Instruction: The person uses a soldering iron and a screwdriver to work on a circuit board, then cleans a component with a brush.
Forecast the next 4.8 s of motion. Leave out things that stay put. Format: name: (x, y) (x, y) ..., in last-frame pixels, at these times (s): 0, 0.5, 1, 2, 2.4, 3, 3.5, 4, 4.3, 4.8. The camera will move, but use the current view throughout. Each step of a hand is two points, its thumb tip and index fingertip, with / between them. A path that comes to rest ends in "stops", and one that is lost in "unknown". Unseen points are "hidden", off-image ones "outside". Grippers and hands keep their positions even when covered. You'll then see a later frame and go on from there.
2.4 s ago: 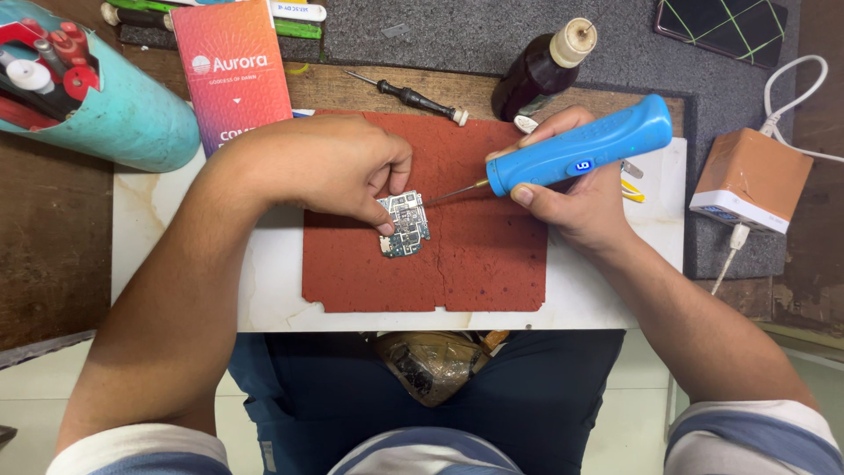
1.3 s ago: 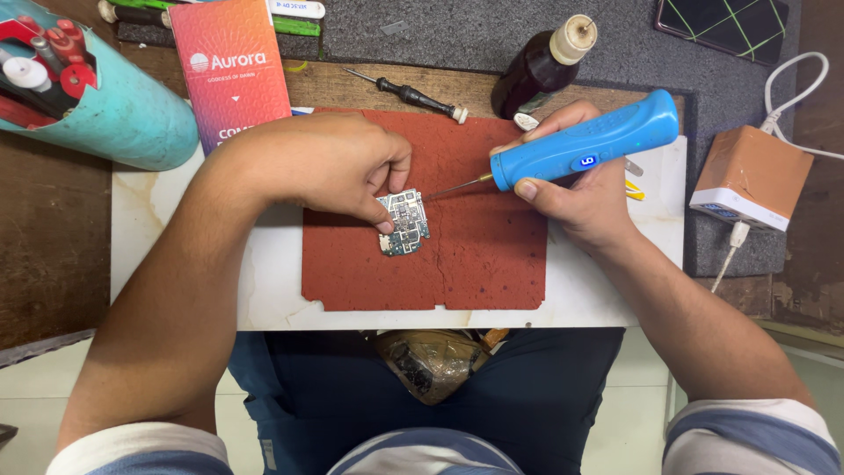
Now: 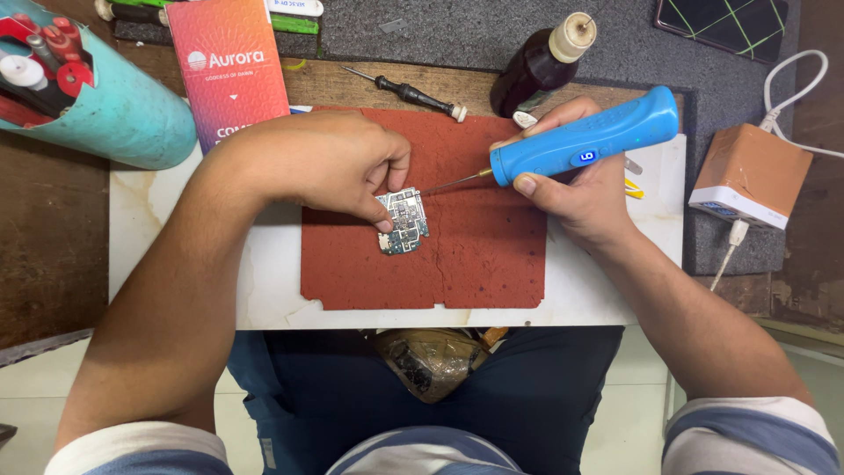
small circuit board: (401, 220) (402, 221) (401, 221) (408, 228) (419, 221) (401, 215) (405, 220) (407, 222) stops
blue cordless soldering iron: (583, 140) (581, 141) (581, 141) (593, 177) (604, 168) (640, 133) (648, 128) stops
black screwdriver with white cap: (410, 94) (410, 94) (410, 94) (410, 94) (410, 94) (410, 94) (401, 90) (479, 141) (530, 193) (520, 199)
left hand: (381, 224)/(380, 188) (381, 224)/(380, 190) (381, 225)/(381, 189) (414, 246)/(392, 177) (406, 245)/(411, 182) (380, 247)/(386, 176) (387, 253)/(413, 174) (398, 256)/(413, 182) (401, 255)/(406, 188) (401, 260)/(419, 195)
right hand: (518, 177)/(542, 133) (517, 179)/(542, 132) (516, 180)/(541, 133) (578, 230)/(600, 174) (603, 201)/(636, 165) (627, 165)/(663, 131) (438, 145)/(427, 97) (511, 143)/(516, 131) (569, 153)/(565, 160) (530, 190)/(512, 188)

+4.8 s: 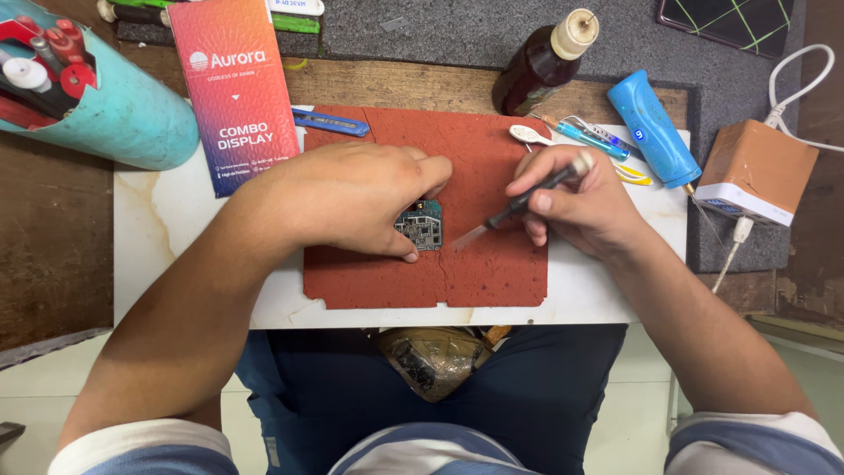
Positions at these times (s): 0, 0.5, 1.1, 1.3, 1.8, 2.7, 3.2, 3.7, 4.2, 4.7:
black screwdriver with white cap: (525, 201) (518, 198) (516, 218) (517, 217) (514, 217) (514, 217) (514, 218) (514, 217) (514, 217) (523, 202)
right hand: (535, 191)/(517, 189) (528, 192)/(501, 194) (492, 233)/(484, 222) (490, 233)/(483, 221) stops

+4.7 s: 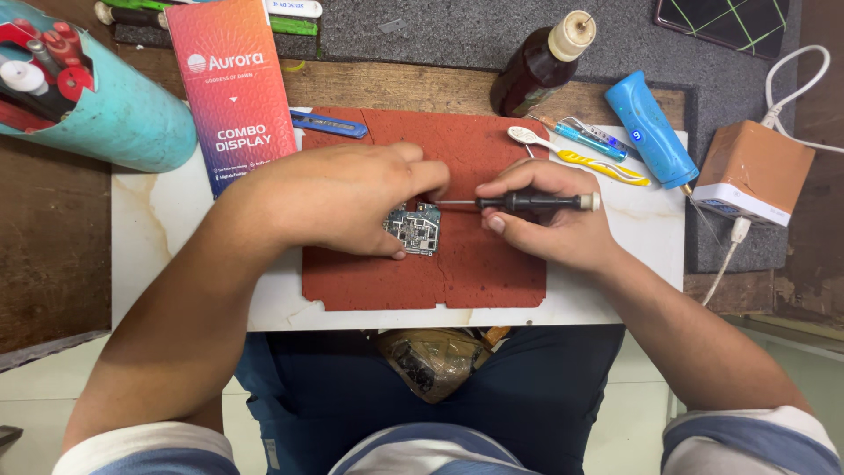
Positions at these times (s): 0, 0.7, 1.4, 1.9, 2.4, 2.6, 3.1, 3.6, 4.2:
black screwdriver with white cap: (520, 202) (539, 186) (515, 220) (508, 234) (508, 230) (510, 225) (511, 221) (516, 205) (509, 212)
left hand: (394, 254)/(428, 196) (414, 251)/(411, 182) (409, 256)/(427, 188) (409, 256)/(418, 193) (411, 256)/(420, 193) (410, 255)/(420, 194) (410, 254)/(421, 191) (401, 253)/(414, 194) (445, 259)/(389, 202)
right hand: (494, 220)/(486, 202) (516, 197)/(509, 190) (487, 235)/(486, 227) (481, 250)/(482, 241) (479, 246)/(480, 238) (481, 241)/(480, 235) (482, 234)/(482, 228) (487, 216)/(487, 207) (484, 220)/(481, 209)

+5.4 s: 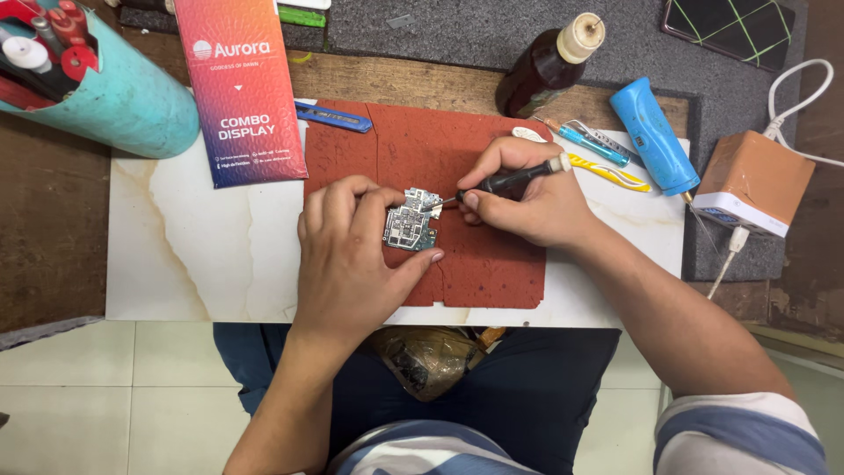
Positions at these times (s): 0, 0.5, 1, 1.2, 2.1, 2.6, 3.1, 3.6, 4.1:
black screwdriver with white cap: (502, 183) (504, 181) (500, 194) (499, 190) (493, 163) (494, 167) stops
left hand: (434, 256)/(398, 195) (435, 254)/(402, 192) (437, 251)/(406, 198) (437, 252)/(406, 198) (439, 251)/(407, 198) (441, 253)/(407, 199) (440, 253)/(406, 201) (439, 252)/(408, 200) (409, 254)/(408, 189)
right hand: (474, 196)/(472, 190) (471, 195)/(468, 188) (468, 207)/(464, 198) (466, 205)/(461, 196) (462, 188)/(454, 177) (462, 186)/(455, 178) (465, 181)/(456, 174) (466, 180)/(460, 171) (471, 185)/(464, 180)

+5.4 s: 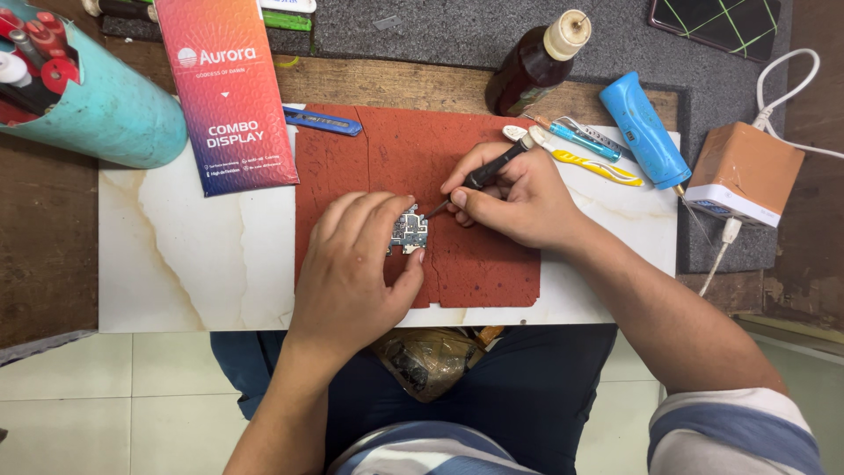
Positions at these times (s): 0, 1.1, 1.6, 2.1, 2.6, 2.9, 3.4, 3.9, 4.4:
small circuit board: (405, 230) (406, 230) (407, 230) (409, 239) (405, 242) (400, 244) stops
black screwdriver with white cap: (485, 174) (487, 175) (486, 175) (482, 154) (474, 160) (478, 158) (481, 151) stops
left hand: (418, 252)/(404, 199) (421, 251)/(404, 200) (423, 249)/(404, 201) (431, 250)/(410, 206) (402, 227)/(409, 212) (406, 221)/(413, 213) (400, 221)/(408, 217) stops
right hand: (459, 196)/(452, 194) (459, 198)/(453, 198) (460, 197)/(453, 195) (466, 181)/(471, 186) (460, 188)/(463, 190) (461, 182)/(465, 184) (463, 176)/(464, 180) stops

